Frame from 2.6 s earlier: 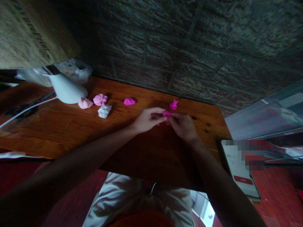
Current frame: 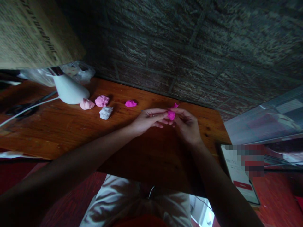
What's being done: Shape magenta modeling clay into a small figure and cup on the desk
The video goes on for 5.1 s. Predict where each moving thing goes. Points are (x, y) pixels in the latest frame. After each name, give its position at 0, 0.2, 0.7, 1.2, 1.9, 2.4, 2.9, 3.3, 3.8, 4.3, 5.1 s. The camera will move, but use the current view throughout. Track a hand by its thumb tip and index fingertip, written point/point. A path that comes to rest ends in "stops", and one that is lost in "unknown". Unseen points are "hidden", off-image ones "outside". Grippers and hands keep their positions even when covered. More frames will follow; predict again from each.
left hand: (170, 115)/(171, 113) (170, 119)/(171, 113) (170, 118)/(170, 111) (170, 120)/(172, 115) (168, 120)/(172, 117) (169, 121)/(172, 118) (169, 121)/(172, 115) (169, 121)/(171, 116) (169, 115)/(171, 114) stops

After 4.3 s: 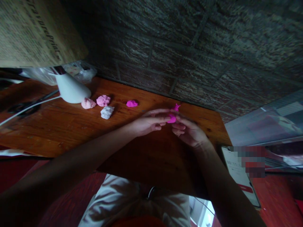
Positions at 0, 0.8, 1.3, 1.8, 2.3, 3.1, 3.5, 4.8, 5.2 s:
left hand: (171, 118)/(176, 112) (170, 118)/(172, 110) (170, 116)/(170, 107) (170, 115)/(169, 104) (169, 114)/(168, 105) (169, 113)/(169, 109) (169, 112)/(169, 109) (169, 119)/(169, 115) (170, 120)/(170, 117)
right hand: (175, 118)/(172, 110) (171, 115)/(171, 116) (172, 115)/(171, 112) (172, 113)/(172, 110) (173, 114)/(174, 109) (170, 116)/(174, 110) (171, 118)/(172, 110) (174, 117)/(174, 113) (174, 121)/(174, 114)

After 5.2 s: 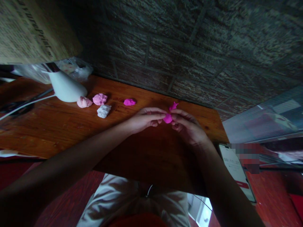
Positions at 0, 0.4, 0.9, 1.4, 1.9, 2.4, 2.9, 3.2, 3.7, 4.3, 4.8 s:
magenta clay cup piece: (168, 118) (167, 120) (166, 123) (166, 125) (164, 119) stops
left hand: (168, 118)/(167, 115) (167, 118)/(167, 117) (170, 121)/(167, 122) (171, 123)/(169, 126) (169, 117)/(166, 119) (168, 119)/(166, 116) (167, 115)/(165, 115) (167, 119)/(167, 114) (167, 117)/(165, 111) (164, 123)/(166, 117) (162, 120)/(166, 117)
right hand: (171, 119)/(171, 112) (170, 120)/(169, 113) (169, 122)/(168, 111) (168, 123)/(168, 112) (167, 123)/(166, 112) (165, 124)/(166, 112) (165, 124)/(165, 112) (164, 125)/(165, 112) (165, 122)/(164, 113) (162, 126)/(160, 119) (164, 124)/(163, 116)

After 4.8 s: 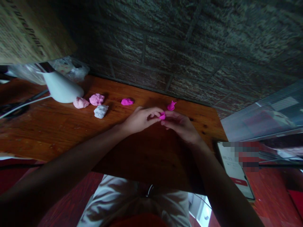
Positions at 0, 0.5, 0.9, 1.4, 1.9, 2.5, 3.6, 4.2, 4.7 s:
magenta clay cup piece: (162, 117) (161, 116) (163, 115) (161, 116) (162, 116) (162, 117) (160, 108) (164, 110) (159, 111)
left hand: (160, 120)/(163, 116) (159, 121)/(167, 109) (161, 117)/(161, 109) (160, 115)/(157, 119) (161, 114)/(158, 120) (162, 121)/(165, 117) (163, 106)/(154, 110) (165, 112)/(162, 114) (162, 115)/(159, 115)
right hand: (161, 123)/(160, 115) (161, 119)/(160, 114) (164, 114)/(161, 114) (161, 114)/(161, 115) (163, 115)/(162, 115) (164, 116)/(162, 114) (167, 111)/(166, 111) (166, 112)/(166, 111) (169, 110)/(168, 110)

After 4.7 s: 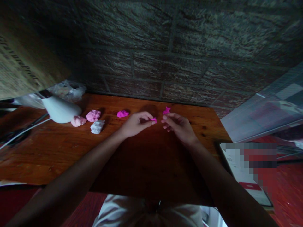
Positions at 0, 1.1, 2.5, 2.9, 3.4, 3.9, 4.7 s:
magenta clay cup piece: (153, 120) (154, 128) (157, 128) (157, 129) (156, 128) (156, 127) (157, 123)
left hand: (156, 123)/(154, 124) (152, 131)/(155, 130) (155, 131)/(158, 131) (155, 132)/(158, 132) (154, 133)/(157, 131) (153, 130)/(153, 128) (154, 123)/(156, 125)
right hand: (162, 117)/(162, 117) (155, 132)/(151, 133) (160, 133)/(156, 127) (160, 133)/(156, 128) (161, 126)/(157, 125) (160, 126)/(157, 126) (160, 123)/(158, 123)

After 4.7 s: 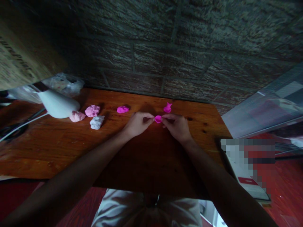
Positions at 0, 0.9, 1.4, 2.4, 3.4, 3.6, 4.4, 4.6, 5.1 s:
magenta clay cup piece: (158, 119) (158, 119) (160, 98) (160, 105) stops
left hand: (155, 119)/(157, 121) (148, 113)/(150, 112) (150, 105)/(152, 107) (152, 107)/(155, 105) (152, 107)/(155, 107) (151, 107)/(155, 107) (152, 107)/(155, 105) stops
right hand: (161, 119)/(159, 119) (159, 118)/(158, 115) (161, 97)/(158, 97) (160, 105)/(158, 106) (161, 107)/(158, 109) (161, 107)/(158, 109) (160, 108)/(156, 106) (160, 108)/(157, 105) (161, 111)/(156, 111)

